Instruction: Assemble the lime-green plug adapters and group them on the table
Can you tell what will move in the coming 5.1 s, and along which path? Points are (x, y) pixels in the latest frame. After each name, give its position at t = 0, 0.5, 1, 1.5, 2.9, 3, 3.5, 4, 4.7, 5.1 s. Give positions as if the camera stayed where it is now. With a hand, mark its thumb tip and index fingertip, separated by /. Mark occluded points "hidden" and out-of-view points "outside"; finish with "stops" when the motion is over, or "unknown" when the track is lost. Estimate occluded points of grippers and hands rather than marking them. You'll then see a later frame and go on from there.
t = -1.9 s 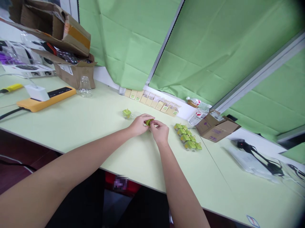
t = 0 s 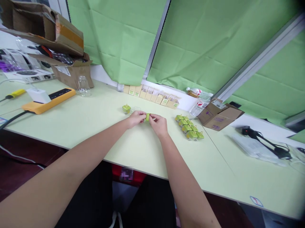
white plug insert: hidden hidden hidden hidden hidden hidden hidden (152, 122) (154, 117) (152, 115)
left hand: (146, 118)/(148, 117) (147, 118)/(149, 119) (146, 119)/(147, 121) (147, 120)/(148, 121) (150, 117)/(149, 118) (150, 117)/(149, 118) (150, 115)/(151, 116) (147, 111)/(146, 112) stops
right hand: (150, 117)/(147, 117) (151, 117)/(149, 116) (151, 117)/(148, 117) (151, 118)/(148, 119) (149, 116)/(151, 117) (149, 116)/(151, 116) (151, 113)/(152, 114) (155, 113)/(156, 114) (153, 115)/(154, 112) (152, 114)/(155, 113)

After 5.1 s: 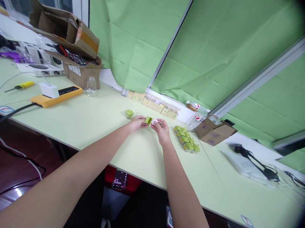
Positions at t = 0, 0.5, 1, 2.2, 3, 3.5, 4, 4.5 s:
right hand: (154, 122)/(157, 121) (152, 122)/(155, 121) (150, 123)/(153, 122) (148, 124)/(151, 119) (148, 123)/(153, 119) (154, 121)/(156, 120) (155, 122)/(158, 121) (154, 123)/(156, 124)

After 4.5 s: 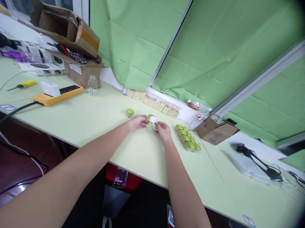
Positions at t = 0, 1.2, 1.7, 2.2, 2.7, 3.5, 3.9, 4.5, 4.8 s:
lime-green plug adapter shell: (149, 118) (149, 120) (149, 120) (149, 118) (150, 125) (155, 122) (153, 122) (152, 129) (174, 138)
white plug insert: (152, 119) (153, 121) (152, 121) (153, 119) (152, 127) hidden hidden hidden hidden
left hand: (149, 120)/(149, 118) (148, 121)/(149, 119) (149, 120)/(149, 119) (149, 120)/(149, 119) (150, 120)/(151, 120) (149, 129)/(150, 126) (151, 132)/(151, 122) (147, 121)/(149, 115) (134, 112)/(133, 106)
right hand: (155, 122)/(157, 122) (154, 124)/(153, 124) (156, 120)/(153, 122) (160, 119)/(156, 122) (153, 122)/(154, 123) (158, 118)/(157, 119) (157, 119)/(155, 120) (155, 126)/(155, 128) (178, 134)/(177, 137)

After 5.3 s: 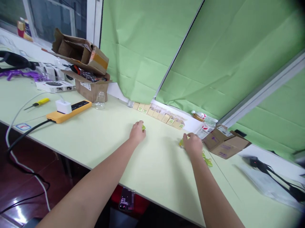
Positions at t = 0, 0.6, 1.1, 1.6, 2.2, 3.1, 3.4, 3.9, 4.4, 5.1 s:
lime-green plug adapter shell: (143, 128) (153, 137) (165, 138) (158, 139) (157, 136) (155, 140) stops
white plug insert: hidden hidden (164, 142) (160, 143) (159, 140) (158, 141) (158, 140) (157, 141) stops
clear plastic cover: hidden hidden (152, 137) (149, 134) (145, 130) stops
left hand: (144, 130)/(144, 124) (157, 144)/(156, 134) (153, 144)/(157, 133) (153, 137)/(159, 130) (157, 141)/(160, 134) (158, 149)/(160, 140) (158, 147)/(161, 138) (159, 146)/(162, 139) (158, 146)/(162, 140) (157, 145)/(163, 139)
right hand: (184, 134)/(185, 135) (155, 134)/(155, 135) (167, 132)/(167, 135) (160, 133)/(160, 136) (160, 136)/(157, 137) (160, 146)/(157, 139) (160, 143)/(158, 137) (159, 141)/(157, 138) (158, 138)/(157, 138) (156, 140)/(155, 139)

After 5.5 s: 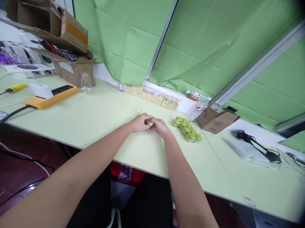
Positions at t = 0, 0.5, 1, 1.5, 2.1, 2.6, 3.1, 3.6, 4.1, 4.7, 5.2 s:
lime-green plug adapter shell: (148, 121) (149, 120) (150, 121) (149, 118) (146, 116) (146, 117) (146, 118) (143, 114) (148, 113) stops
left hand: (151, 126)/(156, 120) (151, 127)/(155, 120) (152, 127)/(155, 120) (150, 124)/(153, 118) (149, 118)/(151, 117) (147, 119)/(151, 116) (145, 119)/(150, 115) (145, 115)/(148, 110) (148, 113)/(145, 112) (149, 114)/(149, 113) (149, 114)/(148, 114)
right hand: (150, 122)/(149, 122) (153, 123)/(150, 122) (154, 123)/(150, 121) (156, 124)/(149, 119) (153, 119)/(150, 118) (155, 120)/(153, 117) (151, 123)/(150, 118) (148, 117)/(146, 116) (151, 114)/(151, 113) stops

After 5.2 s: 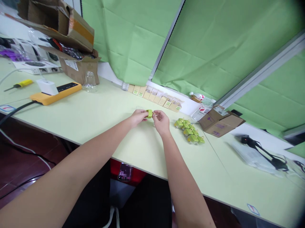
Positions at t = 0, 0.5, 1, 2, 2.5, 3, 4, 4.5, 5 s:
lime-green plug adapter shell: (150, 114) (150, 115) (151, 116) (160, 118) (152, 119) (155, 117) (153, 119) (154, 118) (152, 117)
left hand: (151, 114)/(151, 114) (150, 115)/(150, 116) (151, 116)/(149, 117) (149, 115)/(148, 114) (151, 115)/(149, 112) (154, 114)/(152, 113) (151, 120)/(156, 120) (150, 119)/(155, 119) (150, 118)/(152, 121)
right hand: (153, 114)/(153, 112) (153, 114)/(153, 114) (150, 115)/(151, 114) (161, 115)/(161, 114) (153, 116)/(151, 117) (154, 116)/(155, 115) (153, 117)/(152, 116) (152, 117)/(152, 116) (152, 114)/(151, 116)

